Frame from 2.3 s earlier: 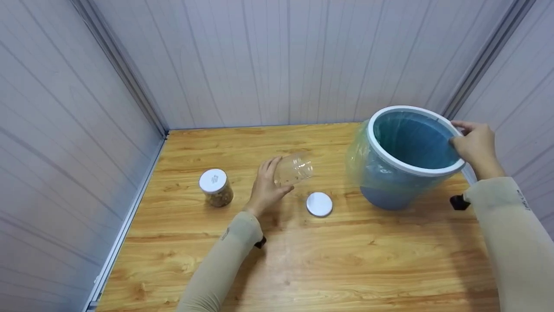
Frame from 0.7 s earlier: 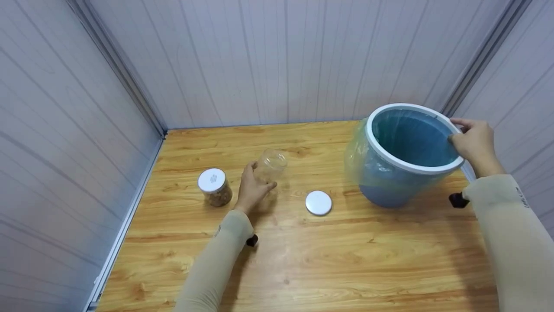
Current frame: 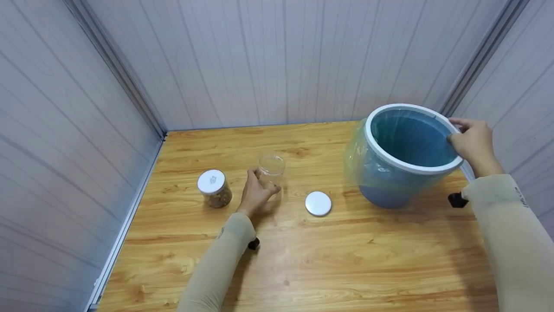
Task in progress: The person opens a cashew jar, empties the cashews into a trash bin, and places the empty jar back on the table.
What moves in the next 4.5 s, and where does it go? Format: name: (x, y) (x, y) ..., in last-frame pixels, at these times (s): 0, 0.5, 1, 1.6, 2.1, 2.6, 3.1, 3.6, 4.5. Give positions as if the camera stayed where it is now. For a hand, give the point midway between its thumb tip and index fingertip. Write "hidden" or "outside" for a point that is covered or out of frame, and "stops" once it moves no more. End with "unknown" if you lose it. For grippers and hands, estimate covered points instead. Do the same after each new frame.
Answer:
left hand: (267, 176) (269, 180) (266, 183) (263, 183) (259, 187) (253, 190) (249, 195) (244, 199) (232, 204)

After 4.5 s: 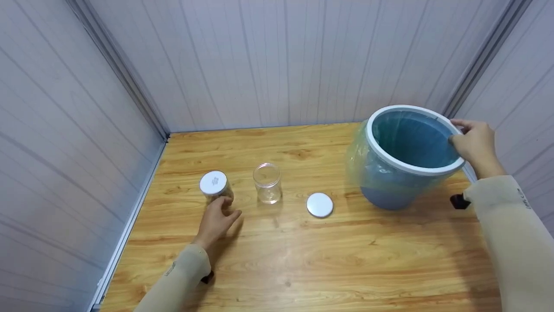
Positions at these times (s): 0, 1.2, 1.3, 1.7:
left hand: (233, 205) (214, 208) (212, 207) (205, 202)

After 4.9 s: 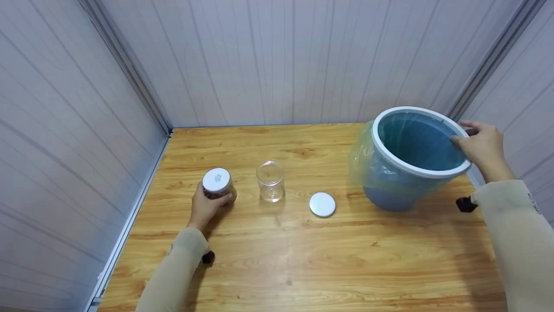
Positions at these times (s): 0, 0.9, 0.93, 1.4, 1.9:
right hand: (454, 127) (458, 123) (457, 123) (456, 118) (450, 111)

